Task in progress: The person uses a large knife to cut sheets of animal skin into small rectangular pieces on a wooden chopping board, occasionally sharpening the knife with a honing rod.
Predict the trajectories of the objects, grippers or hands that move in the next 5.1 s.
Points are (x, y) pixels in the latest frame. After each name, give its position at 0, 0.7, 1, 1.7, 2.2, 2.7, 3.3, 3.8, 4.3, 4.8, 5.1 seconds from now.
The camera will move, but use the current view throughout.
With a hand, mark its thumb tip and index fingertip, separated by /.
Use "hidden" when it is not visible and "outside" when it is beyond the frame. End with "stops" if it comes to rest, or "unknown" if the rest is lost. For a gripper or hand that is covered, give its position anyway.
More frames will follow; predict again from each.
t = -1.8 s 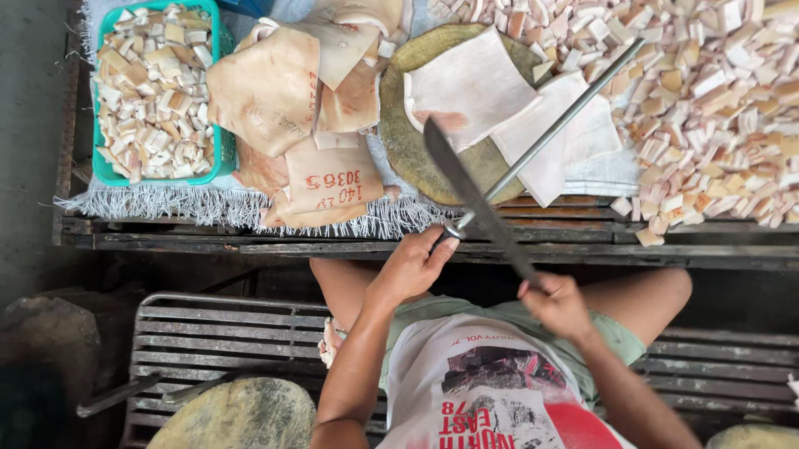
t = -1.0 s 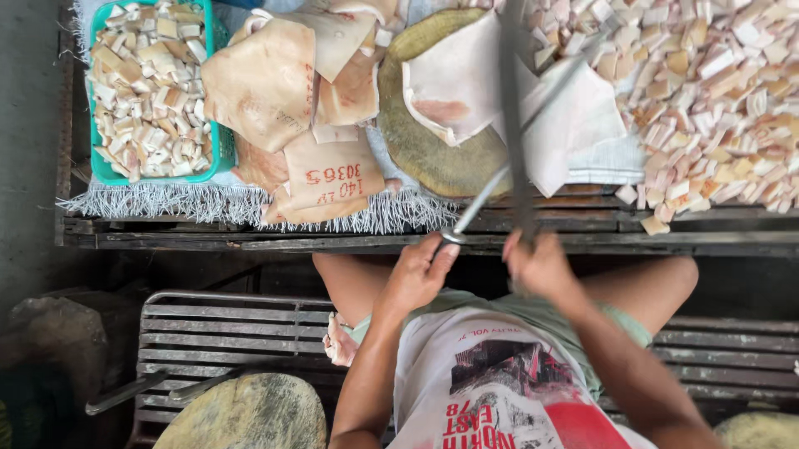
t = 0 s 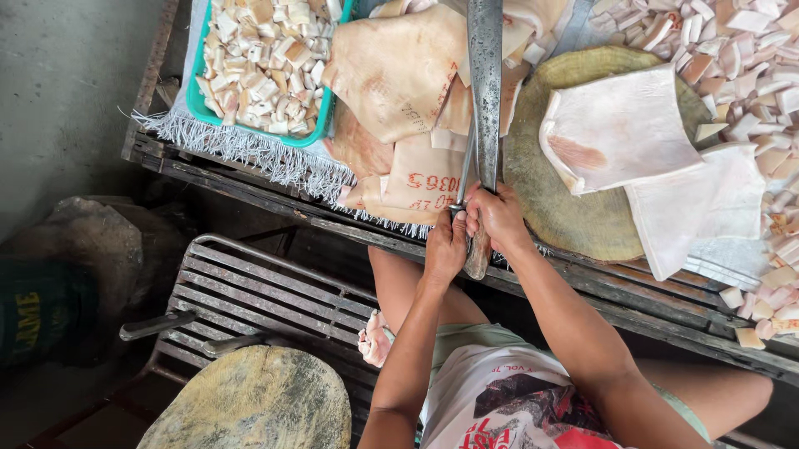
large knife: (484, 106) (733, 217) (786, 211) outside outside (738, 211) (655, 236) (632, 199) (672, 178) (711, 158) (722, 160)
honing rod with red and black handle: (466, 175) (516, 157) stops
white skin sheet with a reddish patch: (618, 130) (618, 130) (618, 130) (618, 130) (618, 130) (634, 160) (613, 210) (600, 223) (647, 219) stops
skin sheet with white and tan sides: (694, 207) (694, 207) (772, 218) outside outside stops
left hand: (462, 213)/(459, 220) (601, 226)/(593, 208) (697, 227)/(677, 194) outside (673, 188)/(669, 165) (615, 197)/(614, 190) (571, 229)/(570, 219) (553, 220)/(532, 187) (598, 149)/(584, 148) (607, 147)/(599, 153) (605, 156)/(594, 142)
right hand: (474, 198)/(472, 199) (680, 297)/(665, 284) (726, 271)/(704, 257) outside (773, 268)/(763, 266) (725, 292)/(717, 293) (671, 326)/(683, 329) (652, 280)/(654, 277) (661, 236)/(653, 244) (687, 216)/(675, 226) (696, 212)/(684, 224)

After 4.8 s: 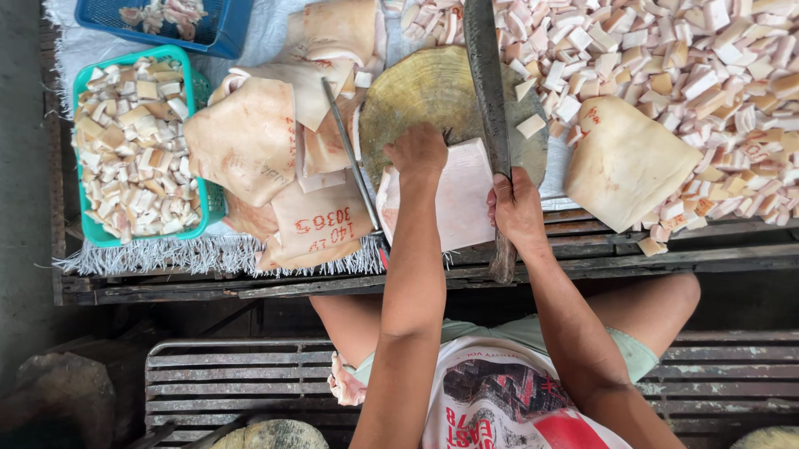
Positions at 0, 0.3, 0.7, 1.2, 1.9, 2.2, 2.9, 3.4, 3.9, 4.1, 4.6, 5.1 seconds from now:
large knife: (493, 122) (503, 120) (518, 111) (587, 102) (518, 147) (491, 151) (501, 163) (505, 184) (489, 189) (504, 163) (496, 192) (540, 177)
white skin sheet with a reddish patch: (452, 195) (452, 195) (452, 195) (452, 195) (452, 192) (472, 191) (458, 195) (455, 188) (453, 208) (448, 216) (438, 226) (481, 197)
left hand: (429, 138)/(430, 144) (434, 145)/(425, 137) (479, 125)/(466, 127) (568, 110)/(559, 81) (430, 204)/(385, 196) (445, 192)/(436, 189) (428, 198)/(426, 197) (427, 205)/(428, 205) (424, 223)/(425, 217) (424, 226)/(425, 220) (417, 223)/(416, 215) (451, 159)/(446, 161)
right hand: (498, 176)/(496, 187) (505, 169)/(503, 182) (518, 166)/(516, 178) (573, 161)/(567, 175) (540, 225)/(538, 220) (521, 226)/(524, 221) (547, 247)/(555, 242) (549, 269)/(568, 268) (533, 262)/(548, 265) (545, 258)/(559, 260) (535, 265)/(552, 264) (560, 235)/(567, 225)

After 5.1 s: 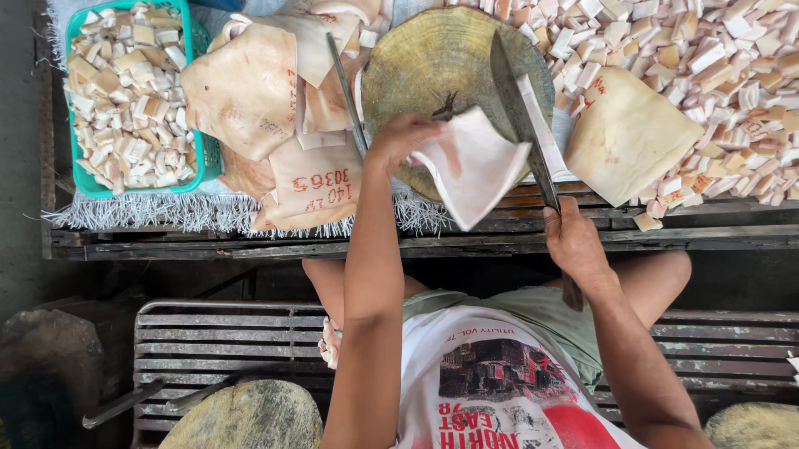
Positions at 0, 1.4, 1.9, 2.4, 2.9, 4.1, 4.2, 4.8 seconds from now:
large knife: (533, 150) (495, 155) (500, 137) (529, 124) (490, 165) (476, 154) (473, 153) (479, 143)
white skin sheet with a reddish patch: (473, 165) (454, 166) (460, 157) (460, 159) (443, 176) (464, 160) (464, 159) (456, 166)
left hand: (445, 126)/(439, 130) (429, 159)/(417, 158) (445, 161)/(428, 151) (443, 165)/(423, 152) (436, 172)/(425, 160) (445, 149)/(419, 131) (452, 148)/(425, 131) (451, 153)/(440, 144)
right hand: (550, 209)/(558, 200) (541, 232)/(538, 193) (531, 225)/(537, 188) (566, 230)/(576, 197) (535, 241)/(533, 205) (521, 239)/(518, 200) (521, 236)/(517, 197) (516, 217)/(518, 180)

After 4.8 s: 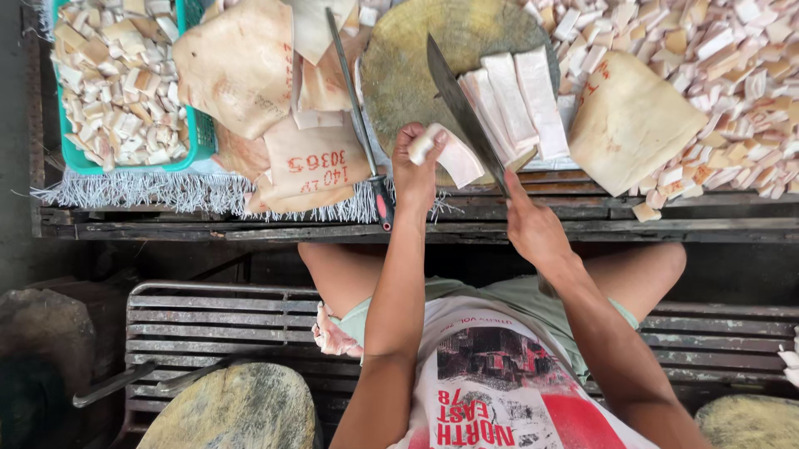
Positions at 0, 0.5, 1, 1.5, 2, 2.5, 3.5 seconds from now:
large knife: (473, 128) (584, 111) (558, 120) (486, 88) (422, 53) (628, 84) (727, 96)
white skin sheet with a reddish patch: (449, 152) (493, 122) (515, 111) (468, 85) (401, 76) stops
skin sheet with white and tan sides: (634, 121) (634, 121) (634, 121) (634, 121) (634, 121) (634, 121) (648, 39)
left hand: (445, 138)/(434, 130) (499, 104)/(458, 93) (523, 106)/(452, 89) (483, 81)/(422, 59) (406, 55)/(365, 33) (568, 88)/(555, 57) (597, 95)/(613, 60)
right hand: (510, 204)/(513, 167) (587, 174)/(600, 139) (572, 186)/(579, 152) (513, 167)/(516, 132) (455, 123)/(455, 85) (613, 156)/(639, 115) (685, 167)/(728, 130)

